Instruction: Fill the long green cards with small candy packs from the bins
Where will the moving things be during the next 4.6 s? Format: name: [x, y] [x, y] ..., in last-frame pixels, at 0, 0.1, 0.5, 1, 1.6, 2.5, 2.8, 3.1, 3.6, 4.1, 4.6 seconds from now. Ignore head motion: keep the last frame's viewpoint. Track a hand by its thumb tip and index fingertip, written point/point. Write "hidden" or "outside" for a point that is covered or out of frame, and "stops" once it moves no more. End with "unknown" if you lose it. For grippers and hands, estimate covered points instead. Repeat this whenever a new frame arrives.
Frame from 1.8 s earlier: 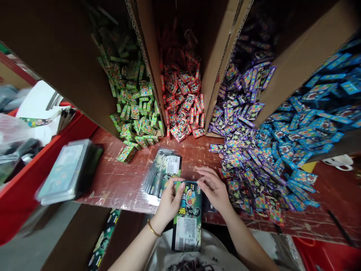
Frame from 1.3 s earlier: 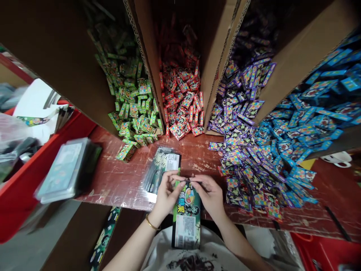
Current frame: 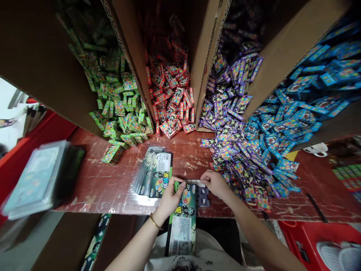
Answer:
long green card in clear sleeve: [183, 218] [183, 219] [183, 218] [185, 217] [184, 218] [193, 222] [185, 219] [185, 221] [182, 225] stops
left hand: [184, 183]/[182, 183] [184, 183]/[182, 183] [185, 183]/[183, 183] [192, 189]/[184, 183] [190, 184]/[184, 181] [202, 203]/[188, 176] [187, 195]/[174, 178] [184, 197]/[173, 185] [179, 191]/[176, 189] [178, 186]/[180, 189] [185, 186]/[185, 188]
right hand: [202, 182]/[201, 182] [203, 181]/[203, 185] [198, 181]/[192, 167] [195, 175]/[197, 157] [188, 180]/[187, 168] [203, 173]/[201, 162] [209, 191]/[220, 181] [200, 189]/[207, 180] [197, 194]/[206, 185] [192, 186]/[197, 170] [198, 185]/[198, 178]

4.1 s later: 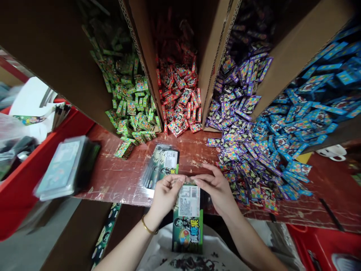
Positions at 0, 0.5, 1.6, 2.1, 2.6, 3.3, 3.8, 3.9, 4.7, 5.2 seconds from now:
long green card in clear sleeve: [188, 216] [190, 216] [188, 166] outside hidden hidden hidden hidden hidden hidden
long green card in clear sleeve: [168, 170] [168, 170] [168, 170] [168, 170] [168, 170] [165, 173] [158, 198] [157, 201] [173, 183] [172, 174]
right hand: [198, 180]/[203, 167] [204, 180]/[204, 174] [196, 178]/[191, 170] outside outside [161, 159]/[165, 152] [162, 172]/[169, 173] [167, 174]/[173, 170] [193, 163]/[197, 152] [181, 185]/[181, 176]

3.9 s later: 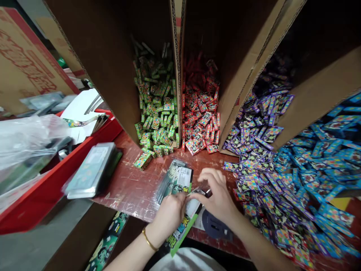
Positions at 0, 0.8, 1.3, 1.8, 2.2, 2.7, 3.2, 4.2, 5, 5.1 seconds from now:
long green card in clear sleeve: [184, 218] [204, 203] [199, 192] [157, 189] [146, 188] [142, 188] [189, 182] [188, 174] [184, 174] [189, 176]
small green candy pack: hidden hidden hidden hidden hidden [162, 146] [231, 170] hidden hidden hidden
small red candy pack: hidden hidden hidden hidden hidden hidden [196, 143] [196, 143] [222, 158] [223, 160]
left hand: [188, 197]/[188, 205] [203, 188]/[195, 198] [199, 180]/[197, 181] [160, 185]/[144, 169] [132, 180]/[124, 174] [128, 187]/[131, 188] [178, 179]/[176, 179] [175, 172]/[175, 172] [172, 174]/[172, 171] [176, 174]/[175, 172]
right hand: [191, 192]/[196, 188] [220, 185]/[222, 174] [202, 207]/[201, 196] [173, 191]/[168, 175] [157, 183]/[149, 176] [163, 145]/[164, 142] [233, 168]/[240, 164] [216, 158]/[211, 162] [227, 152]/[226, 148] [230, 156]/[230, 153]

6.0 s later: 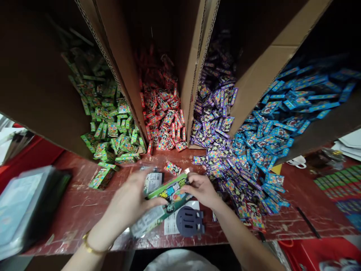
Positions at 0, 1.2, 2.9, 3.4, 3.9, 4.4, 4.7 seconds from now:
long green card in clear sleeve: [162, 204] [172, 219] [196, 223] [189, 227] [177, 228] [176, 235] [171, 243]
small blue candy pack: hidden hidden hidden [245, 177] [193, 170] [179, 194] hidden
left hand: [159, 200]/[155, 176] [176, 196]/[177, 206] [201, 199]/[199, 198] [192, 197]/[189, 200] [177, 200]/[177, 204] [171, 205]/[170, 197] [165, 212]/[160, 195]
right hand: [183, 187]/[192, 191] [195, 174]/[189, 166] unknown

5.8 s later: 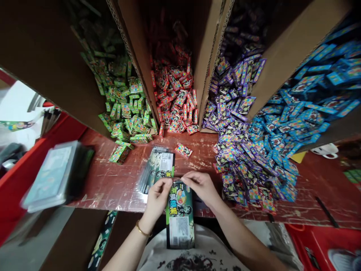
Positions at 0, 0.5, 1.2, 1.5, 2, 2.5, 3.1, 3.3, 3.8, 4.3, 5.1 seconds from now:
long green card in clear sleeve: [180, 214] [180, 214] [180, 213] [180, 215] [180, 215] [186, 193] [182, 217] [179, 217] [174, 219] [174, 221] [180, 220]
left hand: [174, 182]/[175, 184] [177, 180]/[176, 182] [177, 181]/[175, 182] [182, 185]/[177, 181] [183, 185]/[175, 180] [182, 197]/[172, 168] [182, 188]/[178, 182] [178, 184]/[174, 183] [171, 187]/[171, 188] [168, 183]/[172, 187] [175, 181]/[179, 186]
right hand: [181, 181]/[180, 182] [195, 181]/[195, 180] [192, 179]/[190, 167] [184, 176]/[184, 160] [179, 179]/[177, 168] [204, 198]/[205, 167] [198, 188]/[206, 176] [193, 191]/[204, 179] [182, 189]/[187, 172] [178, 181]/[181, 169] [180, 183]/[184, 183]

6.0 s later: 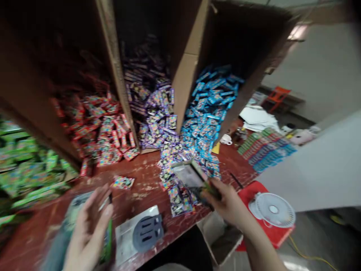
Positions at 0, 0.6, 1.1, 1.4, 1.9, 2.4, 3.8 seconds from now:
long green card in clear sleeve: [196, 181] [271, 139] hidden hidden hidden hidden hidden
long green card in clear sleeve: [96, 230] [96, 230] [96, 230] [95, 241] [92, 244] outside [114, 261]
right hand: [204, 193]/[201, 185] [270, 143]/[270, 137] [225, 160]/[222, 155] [105, 209]/[99, 211] [78, 224]/[90, 218] [78, 227]/[86, 212] [113, 245]/[107, 257]

